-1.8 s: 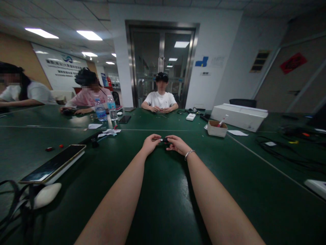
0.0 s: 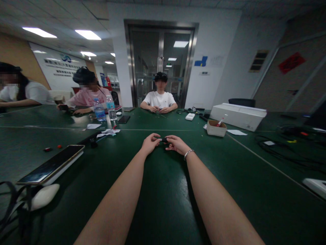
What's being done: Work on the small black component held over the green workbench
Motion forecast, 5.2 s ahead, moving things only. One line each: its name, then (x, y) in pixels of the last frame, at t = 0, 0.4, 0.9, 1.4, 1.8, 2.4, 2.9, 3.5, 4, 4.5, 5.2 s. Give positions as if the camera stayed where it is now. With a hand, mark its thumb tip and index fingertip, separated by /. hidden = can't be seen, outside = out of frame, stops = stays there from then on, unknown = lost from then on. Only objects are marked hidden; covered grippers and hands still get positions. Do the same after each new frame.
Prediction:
left hand: (161, 140)/(160, 137) (161, 142)/(161, 139) (161, 142)/(161, 139) (160, 140)/(160, 138) (160, 141)/(160, 139) (160, 138)/(159, 141) stops

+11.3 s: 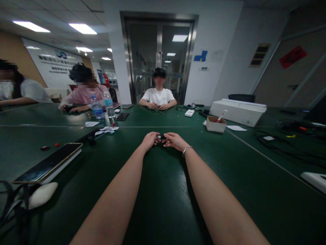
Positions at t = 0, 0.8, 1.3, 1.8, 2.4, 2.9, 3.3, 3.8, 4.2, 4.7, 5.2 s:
left hand: (157, 134)/(160, 135) (158, 135)/(160, 135) (159, 134)/(161, 135) (158, 135)/(160, 135) (159, 135)/(160, 134) (158, 134)/(160, 136) (161, 138)/(161, 134) (162, 138)/(161, 135) (161, 137)/(161, 135) (158, 135)/(161, 136) (159, 135)/(161, 136)

